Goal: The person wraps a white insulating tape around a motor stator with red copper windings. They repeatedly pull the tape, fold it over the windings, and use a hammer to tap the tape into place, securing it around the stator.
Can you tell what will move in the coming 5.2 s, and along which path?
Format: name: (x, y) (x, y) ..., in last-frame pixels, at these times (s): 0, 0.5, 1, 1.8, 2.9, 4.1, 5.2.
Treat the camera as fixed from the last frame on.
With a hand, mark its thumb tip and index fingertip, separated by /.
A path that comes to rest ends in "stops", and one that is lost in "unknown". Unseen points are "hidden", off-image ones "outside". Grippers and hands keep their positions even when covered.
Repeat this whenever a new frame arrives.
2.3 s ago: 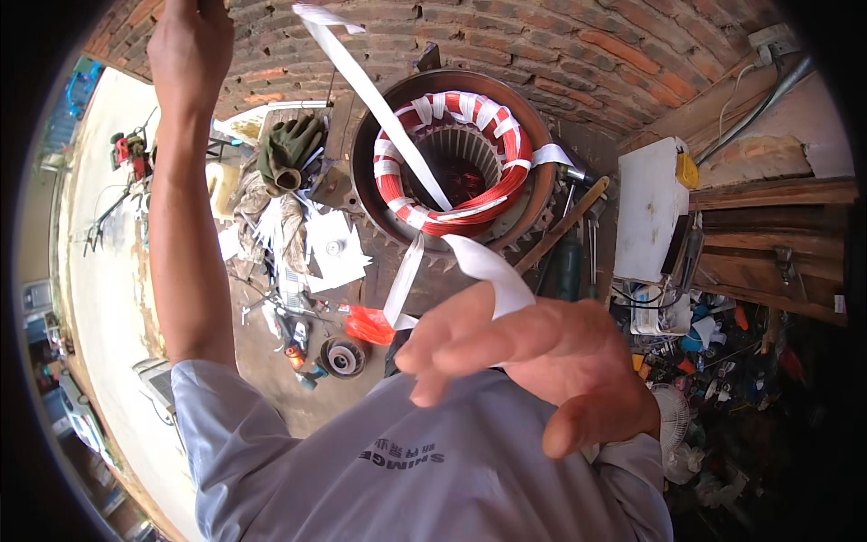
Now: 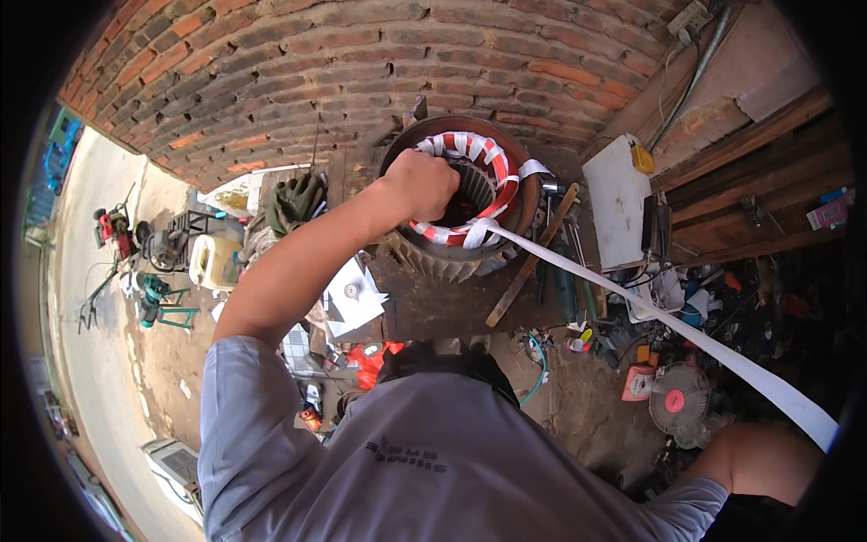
white insulating tape strip: hidden (642, 335) (617, 304) (631, 286) (446, 259) (467, 250) (485, 196)
left hand: (441, 208)/(439, 203) (452, 225)/(459, 219) (428, 177)/(425, 168) (443, 207)/(443, 203) (449, 250)/(450, 236) (496, 324)/(528, 291) (459, 227)/(454, 217)

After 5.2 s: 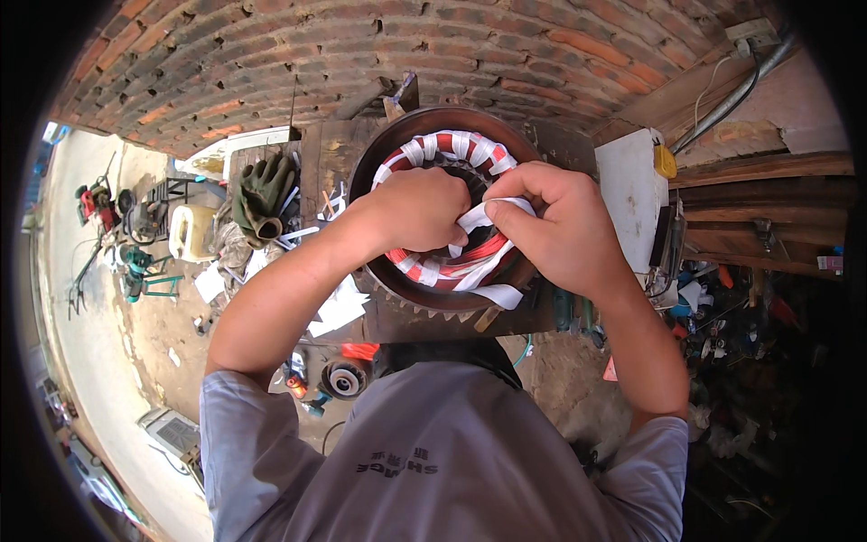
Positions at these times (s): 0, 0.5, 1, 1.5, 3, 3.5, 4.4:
white insulating tape strip: (485, 214) (462, 268) (440, 273) (421, 317) (495, 338) stops
soft-faced mallet with steel handle: (555, 221) (555, 221) (555, 221) (537, 219) (513, 176) (532, 192) (503, 168)
left hand: (450, 243)/(445, 226) (441, 248)/(448, 242) (439, 238)/(426, 234) (416, 299)/(424, 279) (469, 347)/(474, 323) stops
right hand: (495, 209)/(494, 203) (470, 310)/(473, 300) (454, 337)/(466, 325) (518, 274)/(527, 279) (602, 194)/(548, 155) (618, 220)/(557, 185) (594, 209)/(529, 170)

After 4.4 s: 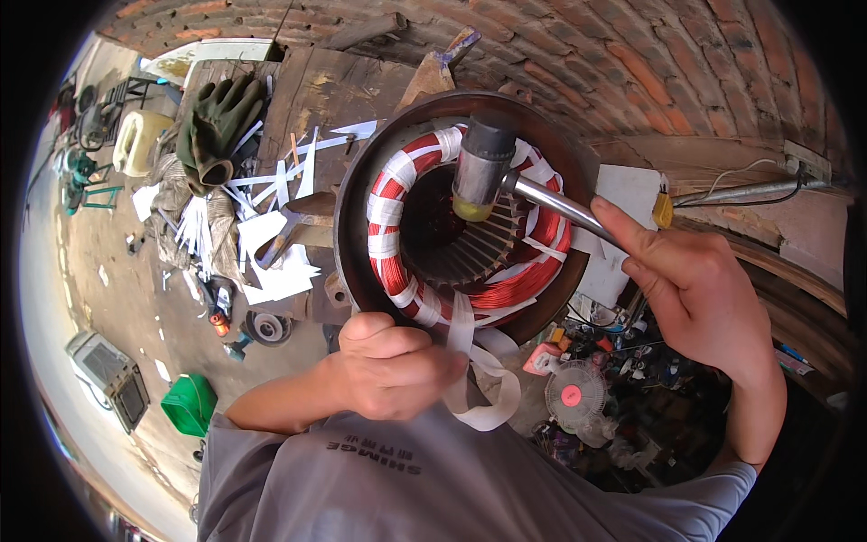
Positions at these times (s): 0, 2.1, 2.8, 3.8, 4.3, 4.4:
white insulating tape strip: (478, 377) (470, 366) (465, 338) (473, 355) (457, 343) (450, 336)
soft-faced mallet with steel handle: (542, 196) (612, 300) (615, 268) (568, 238) (749, 242) (684, 271)
left hand: (439, 375)/(456, 361) (431, 369)/(450, 363) (437, 358)/(442, 347) (438, 371)/(450, 362) (431, 358)/(434, 355) (434, 358)/(430, 352)
right hand: (628, 293)/(584, 227) (652, 355)/(647, 310) (612, 351)/(602, 306) (654, 274)/(604, 223) (705, 282)/(708, 227) (641, 295)/(654, 255)

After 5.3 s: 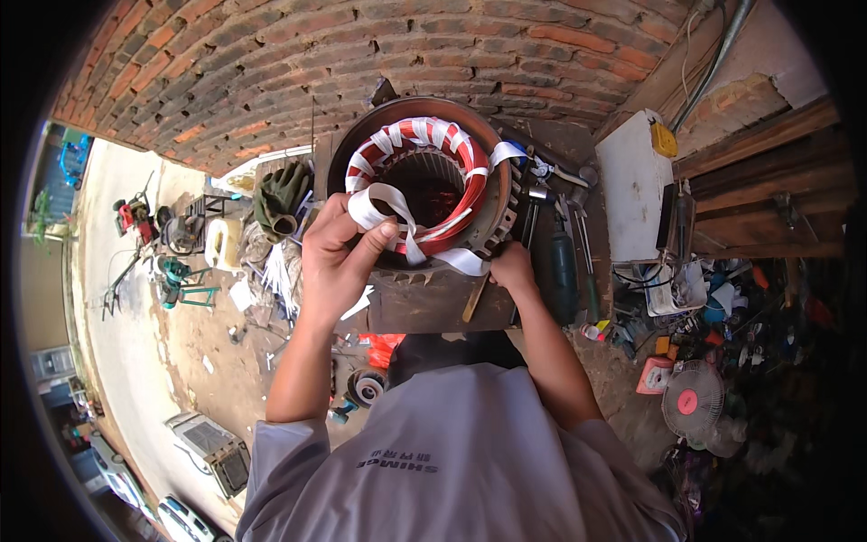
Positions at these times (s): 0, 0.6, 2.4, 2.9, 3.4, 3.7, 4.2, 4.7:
white insulating tape strip: (383, 210) (411, 214) (407, 255) (413, 230) (409, 219) (438, 262) (446, 261) (465, 208)
flat wooden stick: (477, 294) (653, 304) (578, 186) (640, 230) (532, 200) (533, 143) stops
left hand: (395, 229)/(391, 216) (396, 225)/(401, 217) (421, 304)/(424, 241) (410, 291)/(398, 214) (399, 215)/(405, 197) (435, 267)/(419, 267) (428, 312)/(423, 292) (433, 225)/(421, 218)
right hand: (492, 253)/(495, 253) (713, 300)/(669, 302) (569, 152)/(570, 212) (697, 152)/(687, 215) (539, 183)/(544, 184) (492, 227)/(475, 233) (441, 260)/(439, 284) (452, 157)/(445, 187)

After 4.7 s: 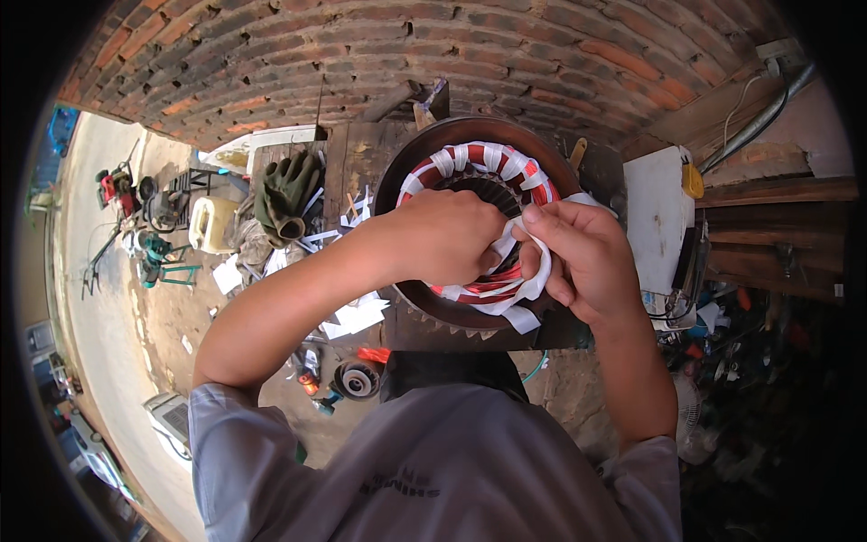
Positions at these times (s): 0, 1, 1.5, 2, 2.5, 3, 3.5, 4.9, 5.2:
white insulating tape strip: (528, 257) (499, 337) (490, 317) (488, 313) (488, 315) (472, 310) (468, 296) (501, 295) (500, 296)
soft-faced mallet with steel handle: (568, 278) (568, 278) (568, 278) (568, 278) (568, 278) (568, 278) (552, 244) (569, 303) (564, 300)
left hand: (484, 264)/(467, 252) (472, 304)/(486, 290) (467, 298)/(481, 278) (451, 305)/(502, 286) (460, 298)/(495, 283) (469, 332)/(468, 349) (470, 326)/(465, 341) (491, 330)/(480, 338) (489, 332)/(479, 339)
right hand: (532, 206)/(515, 236) (503, 379)/(512, 395) (492, 340)/(487, 370) (494, 335)/(478, 369) (487, 334)/(470, 362) (464, 361)/(467, 363) (540, 264)/(550, 260) (600, 344)/(592, 308) (596, 344)/(589, 306)

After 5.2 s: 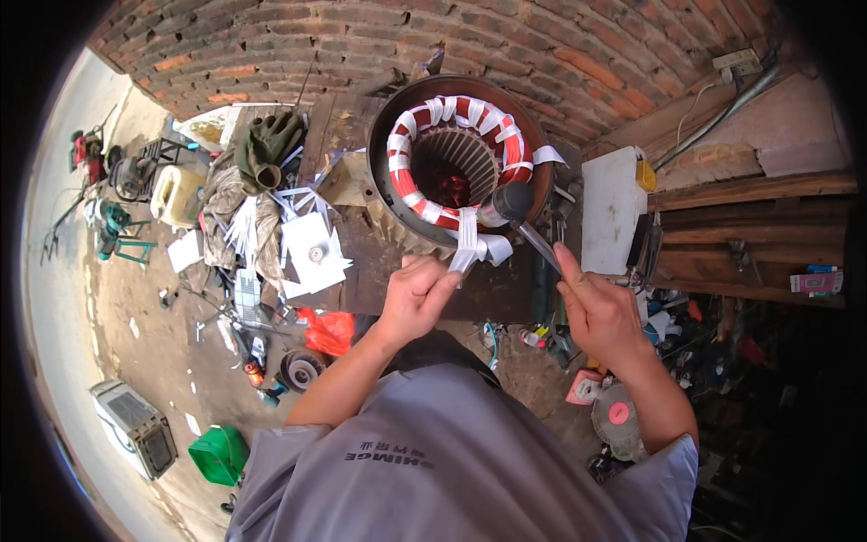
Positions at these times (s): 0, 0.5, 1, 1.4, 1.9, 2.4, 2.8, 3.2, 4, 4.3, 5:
white insulating tape strip: (469, 244) (472, 249) (472, 259) (467, 258) (449, 264) (456, 252) (448, 256) (444, 255) (488, 249) (616, 232) (550, 246)
soft-faced mallet with steel handle: (534, 236) (520, 205) (513, 192) (532, 165) (507, 264) (513, 259) stops
left hand: (457, 279)/(446, 288) (459, 282)/(447, 291) (457, 297)/(447, 302) (458, 300)/(446, 305) (444, 303)/(432, 315) (447, 303)/(450, 313) (450, 232)/(437, 216) (451, 236)/(427, 218) (440, 231)/(426, 212) (424, 233)/(411, 219) (427, 231)/(413, 221)
right hand: (564, 285)/(558, 239) (574, 246)/(554, 197) (574, 220)/(538, 187) (589, 209)/(570, 172) (496, 271)/(502, 255) (460, 272)/(454, 287) (443, 273)/(442, 299) (438, 268)/(436, 293) (529, 249)/(534, 278) (708, 234)/(703, 257) (600, 273)/(600, 266)

